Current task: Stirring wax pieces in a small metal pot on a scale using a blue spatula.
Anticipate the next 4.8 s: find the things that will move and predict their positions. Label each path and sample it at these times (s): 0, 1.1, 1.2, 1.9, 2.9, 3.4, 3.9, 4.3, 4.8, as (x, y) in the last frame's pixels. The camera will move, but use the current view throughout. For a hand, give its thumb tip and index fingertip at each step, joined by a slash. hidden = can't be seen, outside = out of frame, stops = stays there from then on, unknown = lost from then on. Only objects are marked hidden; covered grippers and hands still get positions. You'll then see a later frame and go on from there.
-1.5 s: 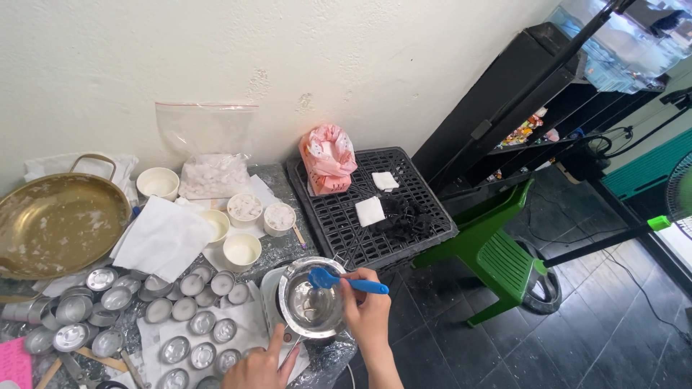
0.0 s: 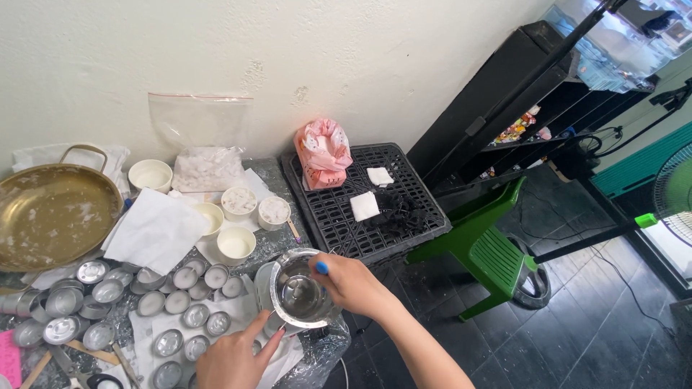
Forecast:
blue spatula: (318, 271) (326, 276) (337, 267) (345, 313) (332, 292) (325, 293) (336, 272) (345, 289) (346, 279)
right hand: (317, 278)/(316, 268) (326, 263)/(328, 269) (335, 257)/(338, 264) (338, 305)/(344, 301) (333, 276)/(329, 290) (327, 277)/(324, 292) (323, 285)/(324, 276) (329, 290)/(336, 293) (339, 268)/(338, 272)

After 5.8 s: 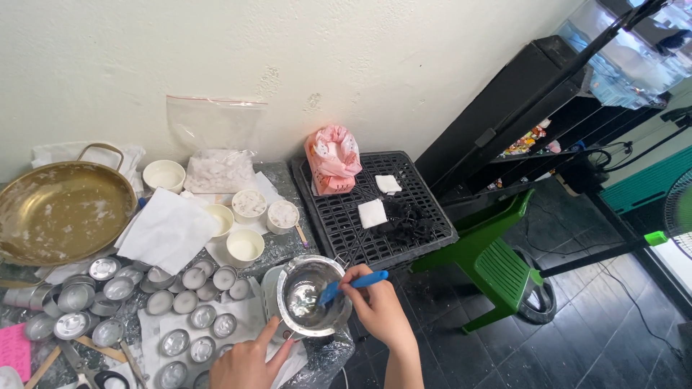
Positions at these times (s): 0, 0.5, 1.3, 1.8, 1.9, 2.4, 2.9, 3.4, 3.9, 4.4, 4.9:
blue spatula: (353, 285) (350, 297) (358, 289) (333, 289) (333, 286) (350, 288) (355, 288) (342, 314) (336, 297) (340, 310) (349, 309)
right hand: (343, 287)/(342, 284) (344, 303)/(344, 301) (353, 292)/(354, 291) (324, 287)/(323, 290) (326, 281)/(323, 285) (341, 285)/(343, 291) (368, 290)/(371, 284) (345, 301)/(353, 307) (348, 296)/(352, 299) (348, 296)/(351, 301) (354, 290)/(355, 300)

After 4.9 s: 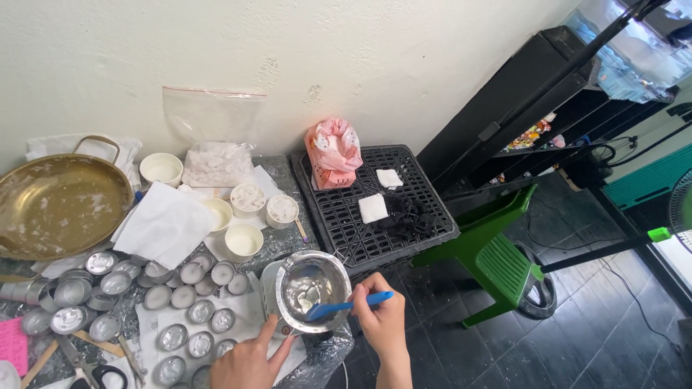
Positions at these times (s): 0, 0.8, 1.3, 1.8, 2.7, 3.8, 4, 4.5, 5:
blue spatula: (348, 305) (350, 294) (335, 295) (341, 289) (341, 294) (339, 279) (340, 284) (349, 290) (343, 294)
right hand: (353, 285)/(355, 296) (359, 279)/(356, 288) (337, 294)/(347, 285) (336, 300)/(342, 288) (353, 279)/(348, 284) (346, 275)/(351, 272) (349, 277)/(353, 273) (355, 288)/(359, 286) (346, 291)/(353, 289)

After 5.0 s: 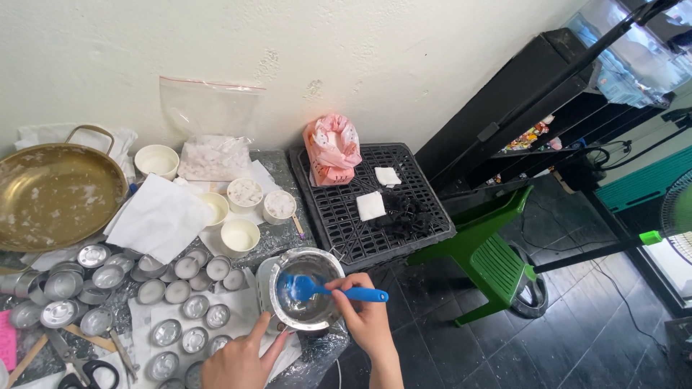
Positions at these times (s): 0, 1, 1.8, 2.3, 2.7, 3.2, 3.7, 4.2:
blue spatula: (337, 291) (351, 290) (354, 284) (343, 284) (341, 277) (342, 271) (343, 271) (338, 277)
right hand: (341, 288)/(348, 286) (351, 282)/(357, 283) (352, 274)/(357, 274) (345, 271)/(348, 273) (341, 268)/(343, 271) stops

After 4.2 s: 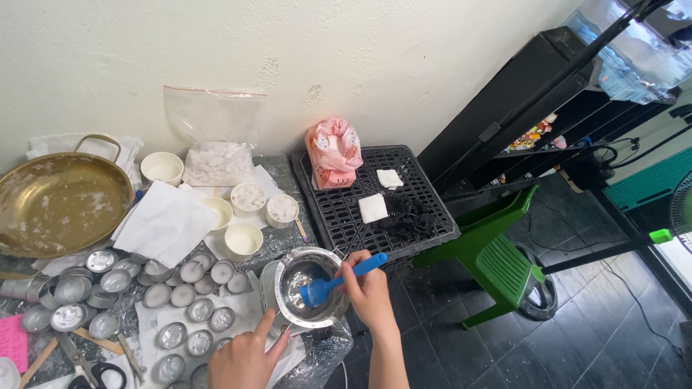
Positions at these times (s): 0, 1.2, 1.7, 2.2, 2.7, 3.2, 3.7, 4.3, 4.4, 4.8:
blue spatula: (343, 279) (376, 309) (381, 312) (352, 301) (344, 300) (357, 299) (352, 306) (343, 308) (348, 300) (348, 304)
left hand: (287, 334)/(270, 309) (284, 364)/(272, 328) unknown
right hand: (342, 265)/(345, 269) (383, 310)/(383, 308) (386, 313)/(388, 310) (355, 303)/(356, 302) (346, 295)/(349, 297) (358, 295)/(358, 296) (353, 300)/(355, 299) (341, 303)/(346, 304) (343, 297)/(348, 298) (343, 296)/(347, 298)

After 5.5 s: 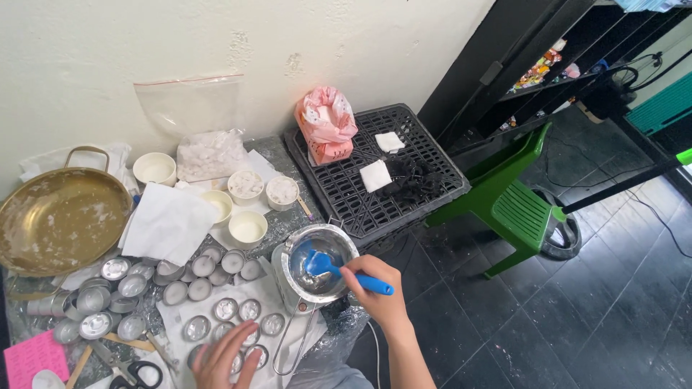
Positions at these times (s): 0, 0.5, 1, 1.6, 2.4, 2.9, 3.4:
blue spatula: (347, 274) (347, 280) (346, 280) (378, 269) (398, 272) (392, 266) (397, 265)
left hand: (259, 354)/(251, 325) (294, 360)/(287, 330) (296, 361)/(288, 337) (300, 362)/(295, 346) stops
right hand: (346, 268)/(352, 272) (344, 271)/(348, 274) (345, 268)/(348, 273) (391, 271)/(388, 264) (422, 273)/(417, 266) (411, 267)/(406, 261) (414, 265)/(407, 260)

